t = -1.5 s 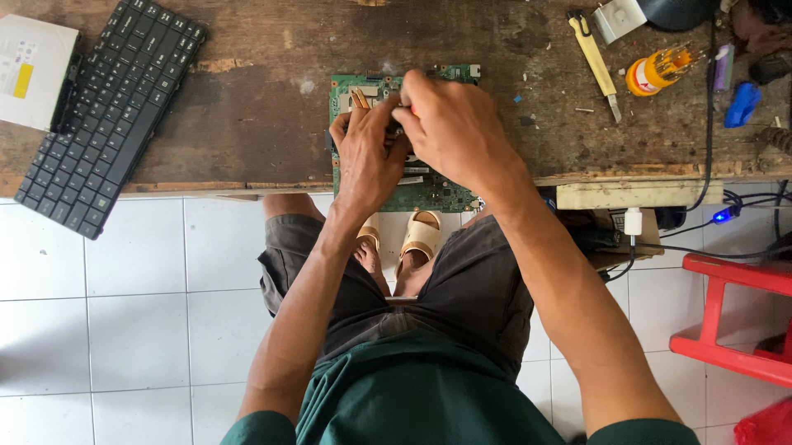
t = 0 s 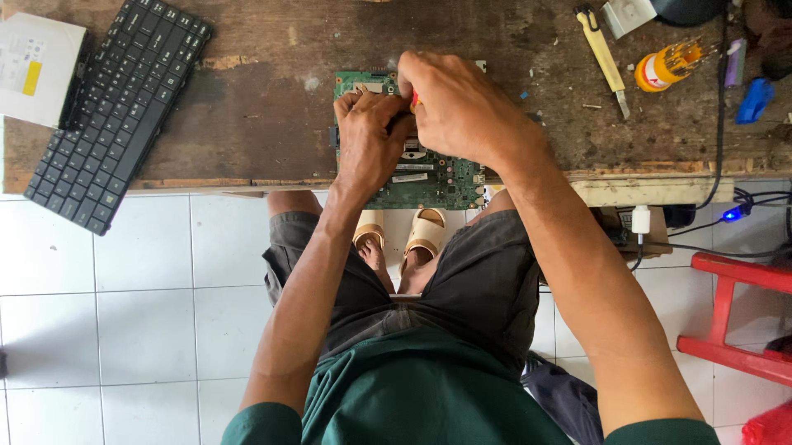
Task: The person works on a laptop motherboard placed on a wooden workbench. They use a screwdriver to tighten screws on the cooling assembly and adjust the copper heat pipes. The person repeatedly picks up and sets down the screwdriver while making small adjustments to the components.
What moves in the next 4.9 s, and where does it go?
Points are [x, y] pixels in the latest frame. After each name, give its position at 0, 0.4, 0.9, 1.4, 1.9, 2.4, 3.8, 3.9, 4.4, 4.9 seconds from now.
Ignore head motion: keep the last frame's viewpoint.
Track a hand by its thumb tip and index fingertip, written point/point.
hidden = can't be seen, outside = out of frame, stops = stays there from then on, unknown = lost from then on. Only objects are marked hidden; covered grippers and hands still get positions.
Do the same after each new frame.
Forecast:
red and yellow screwdriver: [415, 98] [434, 87] [436, 94] [429, 90] [465, 96] [477, 133] [702, 80] [701, 79] [695, 71] [707, 68]
left hand: [411, 119]/[410, 118] [392, 127]/[411, 97] [396, 129]/[410, 90] [398, 128]/[410, 87] [412, 115]/[409, 114] [441, 123]/[448, 127] [310, 84]/[302, 70] stops
right hand: [422, 107]/[410, 100] [411, 106]/[429, 88] [422, 103]/[433, 96] [419, 103]/[426, 90] [452, 98]/[460, 94] [455, 138]/[463, 120] [686, 63]/[685, 77] [686, 64]/[686, 78] [671, 59]/[704, 50] [670, 58]/[703, 51]

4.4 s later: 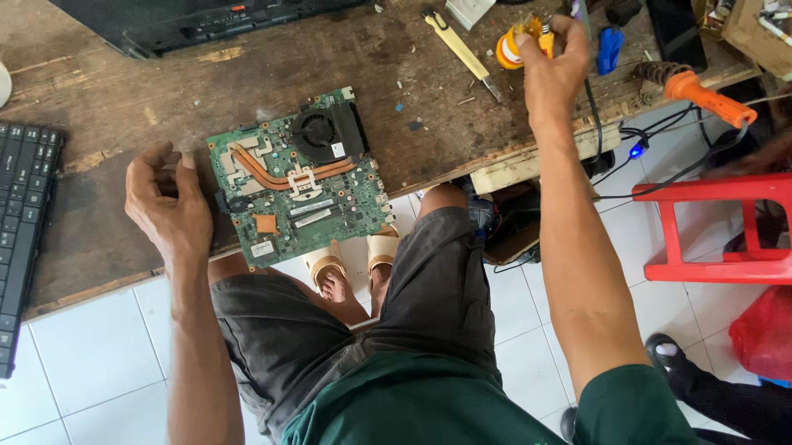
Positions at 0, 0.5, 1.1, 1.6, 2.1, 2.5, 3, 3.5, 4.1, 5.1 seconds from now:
red and yellow screwdriver: [546, 42] [552, 38] [556, 39] [559, 40] [566, 42] [548, 30] [553, 26] [551, 30] [554, 35] [553, 44]
right hand: [522, 37]/[546, 22] [519, 37]/[544, 24] [528, 47]/[553, 14] [529, 48]/[553, 18] [541, 46]/[557, 18] [527, 38]/[541, 23] [535, 30]/[540, 17] [536, 35]/[541, 18] [523, 35]/[552, 20] [539, 38]/[553, 43]

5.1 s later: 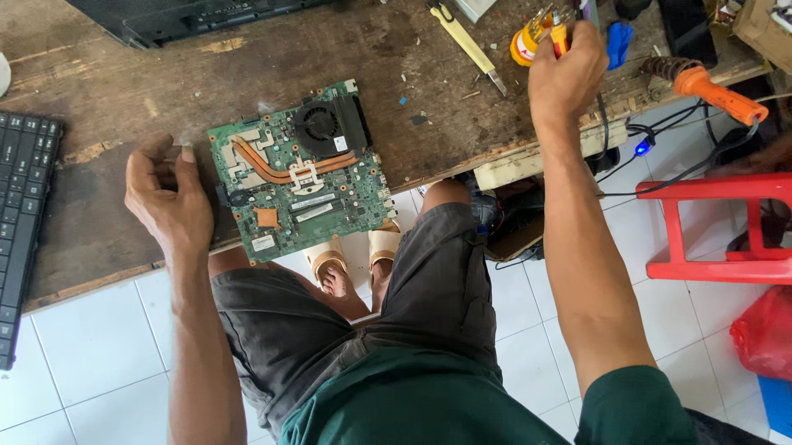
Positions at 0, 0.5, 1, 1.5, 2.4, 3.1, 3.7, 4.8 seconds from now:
red and yellow screwdriver: [559, 37] [559, 34] [590, 31] [430, 131] [330, 203] [347, 179] [320, 134] [285, 134]
left hand: [184, 154]/[172, 143] [183, 153]/[169, 142] [182, 153]/[172, 141] [317, 187]/[297, 140] [275, 183]/[269, 173] [305, 197]/[301, 190] [306, 181]/[288, 160] [291, 158]/[291, 171]
right hand: [546, 31]/[559, 36] [549, 38]/[561, 42] [580, 33]/[587, 46] [395, 136]/[404, 115] [309, 207]/[307, 193] [341, 179]/[350, 163] [303, 138]/[310, 127] [268, 139]/[276, 130]

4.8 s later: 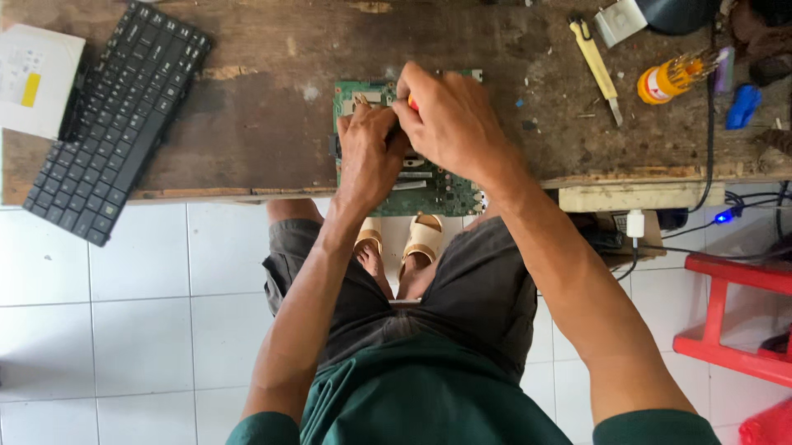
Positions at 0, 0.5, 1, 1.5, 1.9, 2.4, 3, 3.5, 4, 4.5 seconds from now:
red and yellow screwdriver: [413, 105] [405, 123] [421, 105] [426, 96] [423, 100] [424, 104] [428, 105] [437, 100] [451, 99] [456, 92]
left hand: [404, 129]/[400, 141] [400, 129]/[399, 130] [395, 132]/[404, 112] [392, 137]/[408, 99] [395, 137]/[404, 99] [395, 139]/[408, 102] [402, 139]/[411, 96] [401, 137]/[404, 98] [403, 131]/[406, 94] [401, 126]/[414, 92]
right hand: [395, 106]/[407, 99] [395, 128]/[406, 122] [393, 94]/[424, 103] [430, 111]/[419, 88] [430, 116]/[417, 92] [390, 104]/[412, 86] [432, 120]/[423, 97] [398, 96]/[421, 92] [444, 108]/[440, 85] [450, 103]/[445, 83]

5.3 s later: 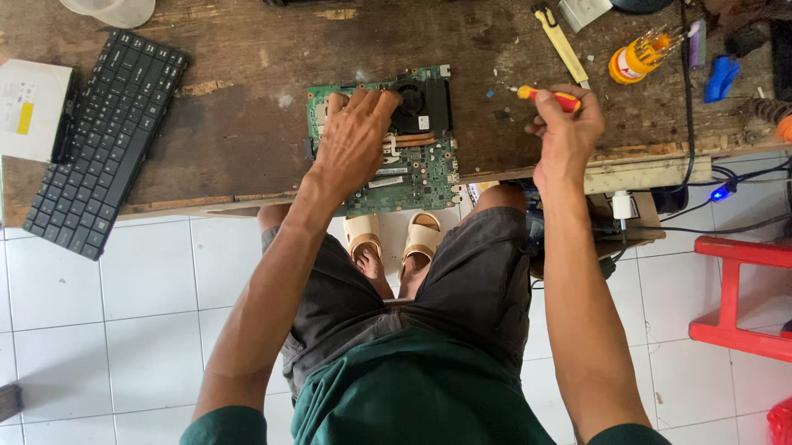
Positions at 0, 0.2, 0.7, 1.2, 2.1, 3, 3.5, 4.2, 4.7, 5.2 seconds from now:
red and yellow screwdriver: [547, 98] [540, 101] [532, 104] [511, 107] [512, 106] [511, 106] [512, 108] [537, 100] [512, 109] [510, 111]
left hand: [361, 131]/[391, 106] [372, 126]/[395, 106] [377, 125]/[389, 108] [367, 141]/[393, 109] [360, 141]/[391, 110] [376, 126]/[387, 107] [375, 125]/[389, 106] [373, 124]/[385, 107] [382, 111]/[374, 97] [310, 106]/[297, 87]
right hand: [543, 94]/[556, 92] [533, 93]/[547, 91] [524, 101]/[539, 96] [505, 112]/[518, 106] [506, 111]/[519, 106] [505, 112]/[519, 106] [507, 110]/[516, 108] [536, 103]/[541, 98] [509, 109]/[522, 98] [375, 128]/[393, 128]

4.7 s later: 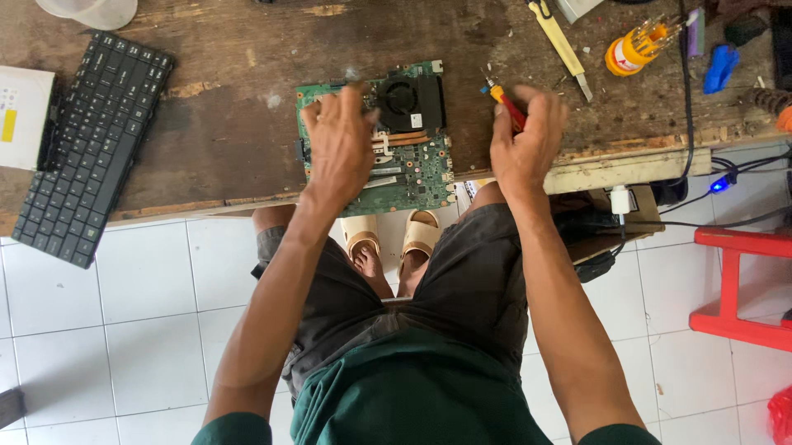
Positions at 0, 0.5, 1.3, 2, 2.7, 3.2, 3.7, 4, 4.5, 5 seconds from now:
left hand: [373, 110]/[365, 95] [299, 106]/[285, 87] [299, 108]/[284, 87] [304, 108]/[280, 83] stops
right hand: [503, 105]/[516, 93] [366, 126]/[385, 127] [388, 124]/[383, 136] [384, 128]/[387, 128] [395, 118]/[387, 126] [395, 120]/[389, 129] [390, 125]/[386, 121] [395, 118]/[389, 127] [390, 123]/[387, 122] [388, 117]/[385, 127]

